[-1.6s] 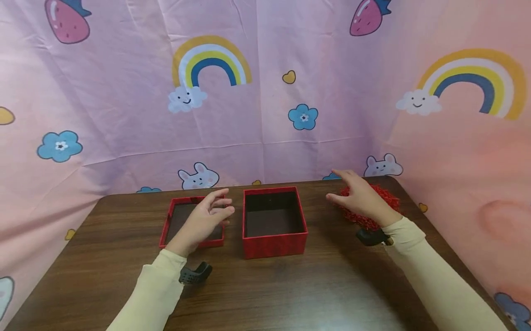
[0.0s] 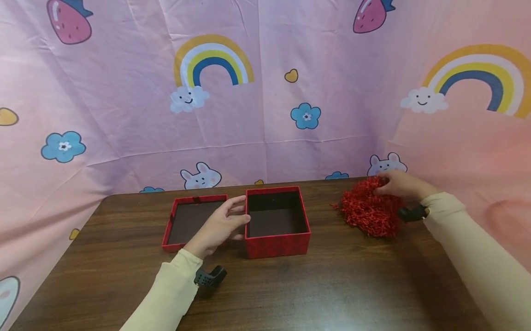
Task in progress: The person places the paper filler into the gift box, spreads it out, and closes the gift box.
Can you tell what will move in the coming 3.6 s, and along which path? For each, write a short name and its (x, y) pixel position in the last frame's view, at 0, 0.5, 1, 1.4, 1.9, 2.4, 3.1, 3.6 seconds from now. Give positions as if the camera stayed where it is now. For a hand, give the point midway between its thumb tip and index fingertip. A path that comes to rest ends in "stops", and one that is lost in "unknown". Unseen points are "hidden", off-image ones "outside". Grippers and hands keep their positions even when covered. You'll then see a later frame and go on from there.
red shredded paper filler: (371, 208) (370, 200) (370, 192) (372, 183) (378, 171) (383, 159) (390, 135) (394, 115)
right hand: (363, 188) (363, 174) (363, 160) (368, 147) (374, 137) (376, 129) (382, 105) (388, 88)

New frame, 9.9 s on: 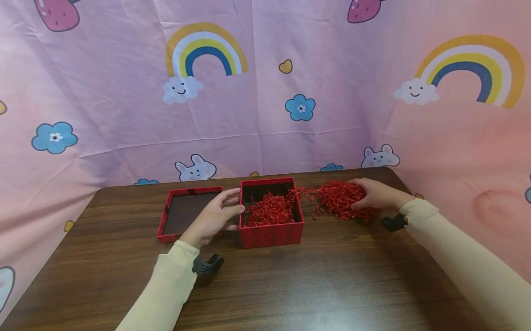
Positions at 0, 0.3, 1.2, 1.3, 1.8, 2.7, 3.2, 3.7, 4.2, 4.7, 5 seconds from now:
red shredded paper filler: (344, 200) (344, 200) (347, 190) (347, 188) (346, 169) (303, 142) (272, 182) (271, 198) (268, 204) (258, 209) (258, 210)
right hand: (339, 194) (339, 194) (343, 181) (343, 179) (341, 158) (299, 129) (266, 163) (261, 183) (258, 186) (250, 209) (248, 207)

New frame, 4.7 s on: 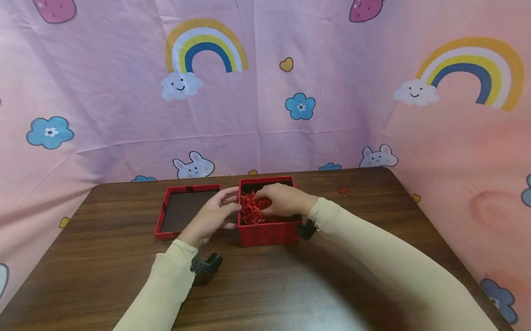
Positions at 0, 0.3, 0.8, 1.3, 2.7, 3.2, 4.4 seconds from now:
right hand: (249, 208) (247, 206) (250, 203) (253, 187) (252, 201) (289, 195) (291, 184)

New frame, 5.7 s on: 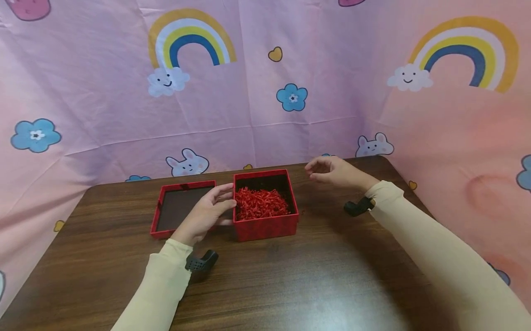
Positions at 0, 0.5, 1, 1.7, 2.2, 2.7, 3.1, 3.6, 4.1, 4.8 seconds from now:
small red paper scrap: hidden (341, 182) hidden hidden hidden (306, 195) (297, 167) hidden hidden hidden
right hand: (300, 176) (335, 185) (317, 196) (289, 215) (287, 215) (299, 195) (287, 171) (257, 190) (245, 195) (249, 200)

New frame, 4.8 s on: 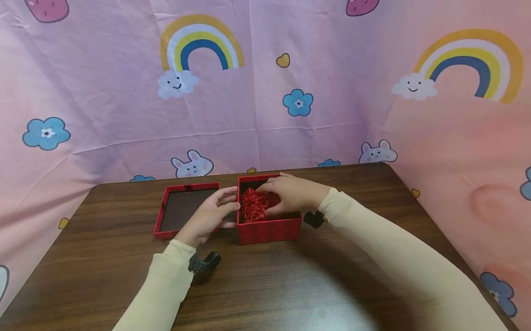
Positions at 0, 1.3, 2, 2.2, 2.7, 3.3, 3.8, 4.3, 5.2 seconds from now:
red gift box lid: (187, 210) (187, 210) (187, 210) (187, 210) (187, 210) (187, 210) (191, 210) (190, 211) (181, 190)
left hand: (231, 196) (231, 197) (231, 196) (230, 196) (201, 183) (143, 196) (155, 207) (156, 207) (148, 191)
right hand: (253, 202) (279, 183) (285, 192) stops

